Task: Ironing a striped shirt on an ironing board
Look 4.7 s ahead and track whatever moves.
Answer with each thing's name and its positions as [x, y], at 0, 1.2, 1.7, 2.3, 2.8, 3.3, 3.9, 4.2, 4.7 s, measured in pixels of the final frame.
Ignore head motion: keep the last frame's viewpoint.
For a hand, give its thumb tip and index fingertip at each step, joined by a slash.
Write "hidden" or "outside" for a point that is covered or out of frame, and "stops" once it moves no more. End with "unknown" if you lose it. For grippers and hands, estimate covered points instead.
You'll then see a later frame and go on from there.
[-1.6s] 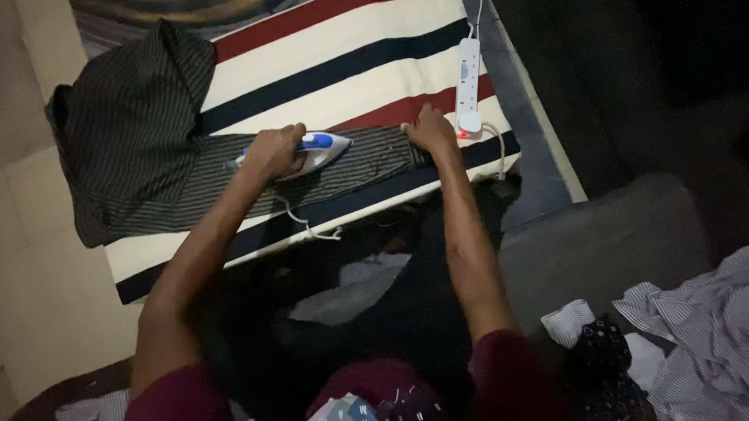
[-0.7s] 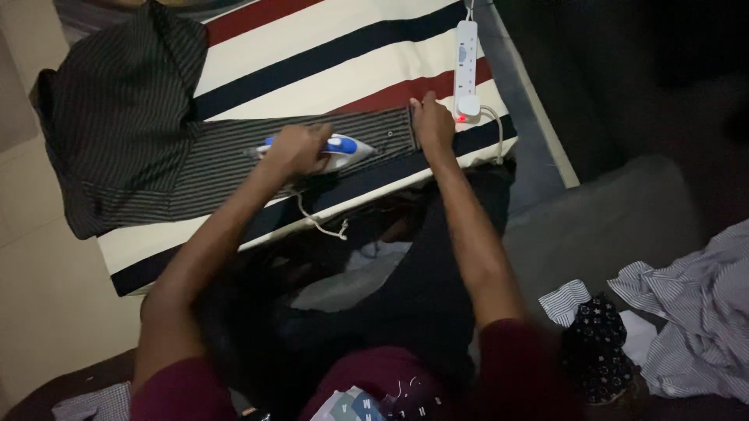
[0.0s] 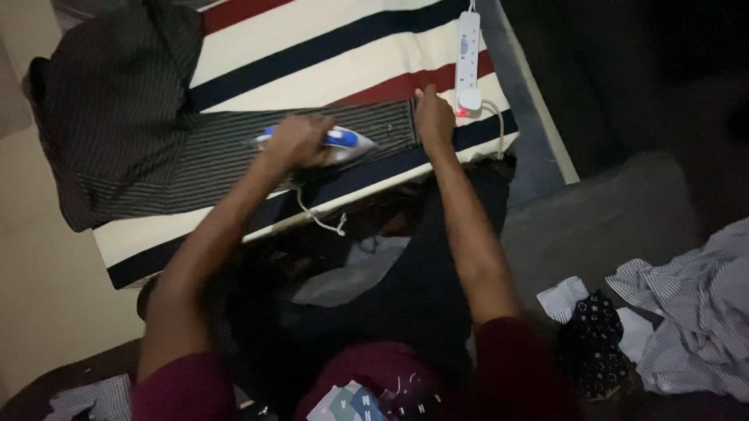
white and blue iron: [321, 145] [350, 119] [235, 149] [319, 135] [210, 163] [254, 156] [204, 168] [199, 191] [213, 159]
left hand: [326, 146]/[324, 128] [358, 117]/[352, 101] [239, 141]/[229, 124] [326, 124]/[316, 114] [215, 150]/[197, 148] [259, 141]/[244, 138] [205, 151]/[188, 153] [192, 180]/[181, 180] [218, 143]/[200, 139]

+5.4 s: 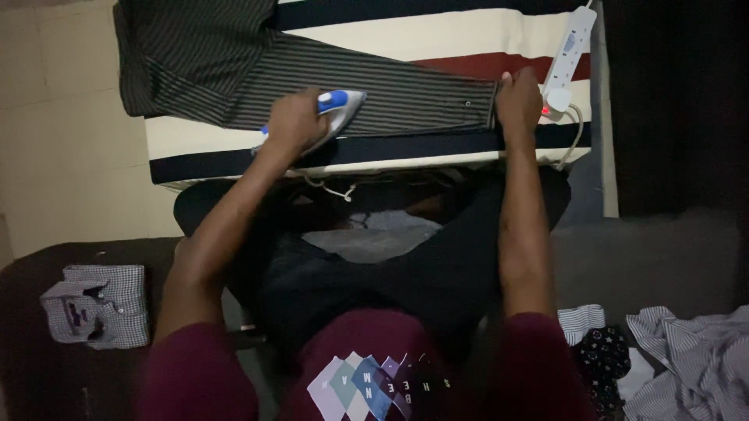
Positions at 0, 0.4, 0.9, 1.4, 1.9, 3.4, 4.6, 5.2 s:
white and blue iron: [318, 119] [340, 122] [355, 127] [307, 133] [364, 121] [252, 130] [414, 122] [424, 124]
left hand: [324, 114]/[317, 100] [350, 113]/[335, 105] [367, 120]/[354, 109] [315, 126]/[303, 116] [376, 120]/[365, 103] [257, 120]/[241, 114] [421, 122]/[422, 105] [435, 125]/[432, 108]

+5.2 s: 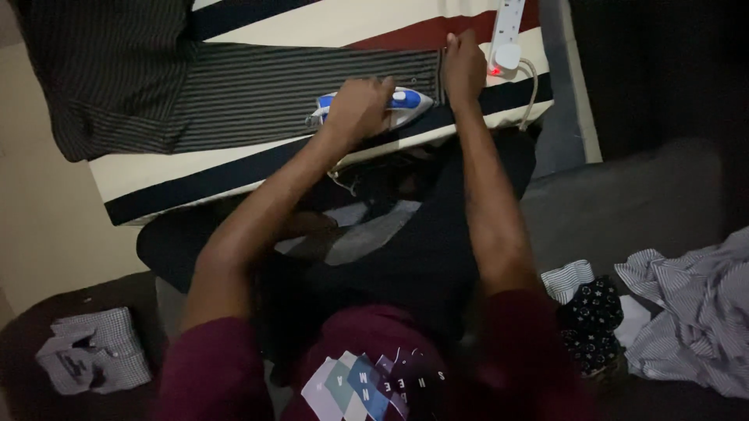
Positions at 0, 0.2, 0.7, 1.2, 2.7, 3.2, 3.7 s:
white and blue iron: [377, 110] [361, 106] [360, 110] [351, 110] [244, 132] [266, 105] [289, 100]
left hand: [388, 109]/[382, 92] [374, 108]/[368, 91] [375, 108]/[368, 91] [367, 109]/[358, 94] [245, 121]/[237, 107] [277, 95]/[286, 99] [207, 146]/[188, 160]
right hand: [450, 34]/[457, 48] [456, 30]/[467, 42] [458, 31]/[468, 42] [460, 30]/[468, 42] [461, 34]/[472, 43] [290, 118]/[296, 97] [279, 96]/[285, 69]

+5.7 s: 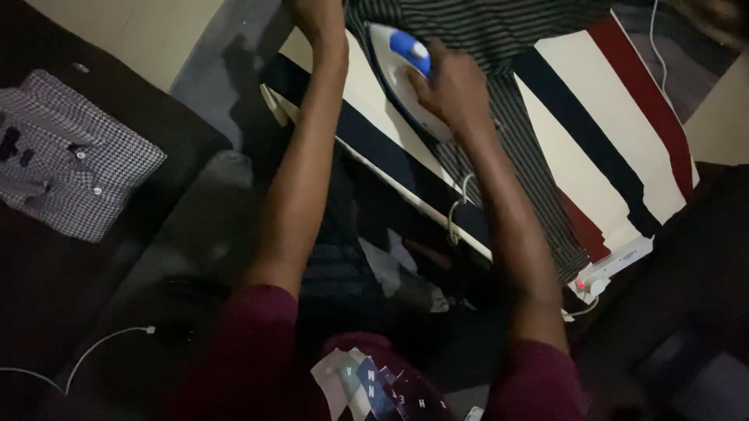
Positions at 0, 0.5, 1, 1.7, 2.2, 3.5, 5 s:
white and blue iron: [412, 80] [484, 139] [524, 174] [523, 164] [522, 163] [517, 131] [419, 60]
right hand: [408, 75]/[425, 54] [482, 138]/[504, 125] [528, 161]/[548, 164] [522, 178]/[543, 150] [524, 176]/[543, 167] [508, 119]/[536, 114] [409, 49]/[428, 27]

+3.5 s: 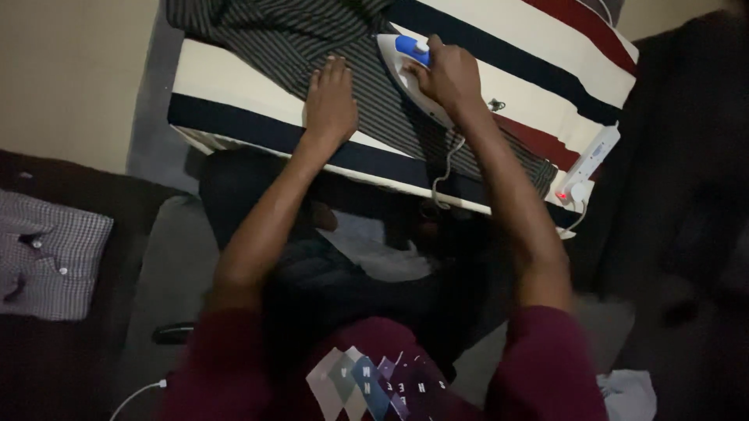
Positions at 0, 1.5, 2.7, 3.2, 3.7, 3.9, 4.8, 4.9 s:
white and blue iron: [421, 75] [291, 42] [352, 91] [372, 109] [372, 116] [384, 125] [429, 70] [431, 70]
left hand: [351, 99]/[342, 65] outside outside [302, 18]/outside [303, 24]/[310, 3] [291, 29]/[297, 6] [384, 93]/[373, 49] [380, 96]/[367, 52]
right hand: [407, 66]/[433, 51] [274, 35]/[285, 8] [337, 89]/[353, 67] [359, 119]/[377, 98] [366, 125]/[386, 107] [375, 137]/[393, 112] [418, 65]/[442, 56] [423, 62]/[445, 51]

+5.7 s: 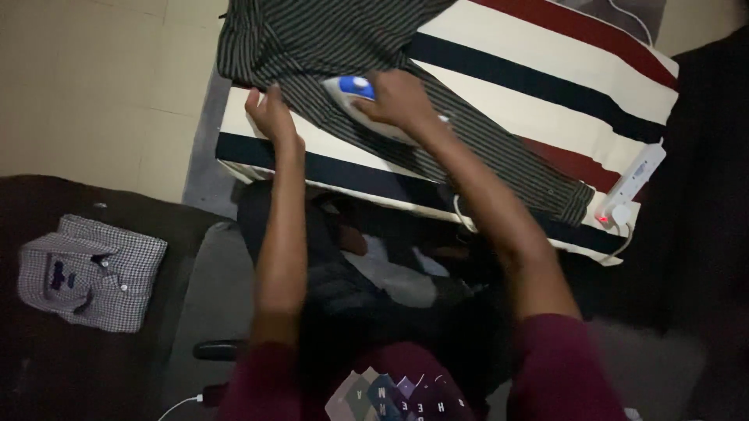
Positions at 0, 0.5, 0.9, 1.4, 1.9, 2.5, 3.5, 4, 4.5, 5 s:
white and blue iron: [370, 104] [345, 102] [486, 156] [380, 125] [385, 108] [499, 162] [512, 150] [510, 175] [435, 121] [383, 88]
left hand: [274, 85]/[255, 84] [252, 68]/[218, 61] [264, 62]/[217, 57] [375, 109]/[368, 105] [396, 94]/[375, 66] [501, 173]/[512, 147] [519, 159]/[527, 137] [515, 189]/[521, 168] [447, 120]/[443, 101] [396, 76]/[378, 62]
right hand: [356, 102]/[373, 85] [336, 101]/[352, 86] [470, 156]/[493, 146] [372, 119]/[396, 103] [460, 127]/[459, 119] [606, 147]/[600, 146] [615, 151]/[607, 151] [625, 151]/[616, 149] stops

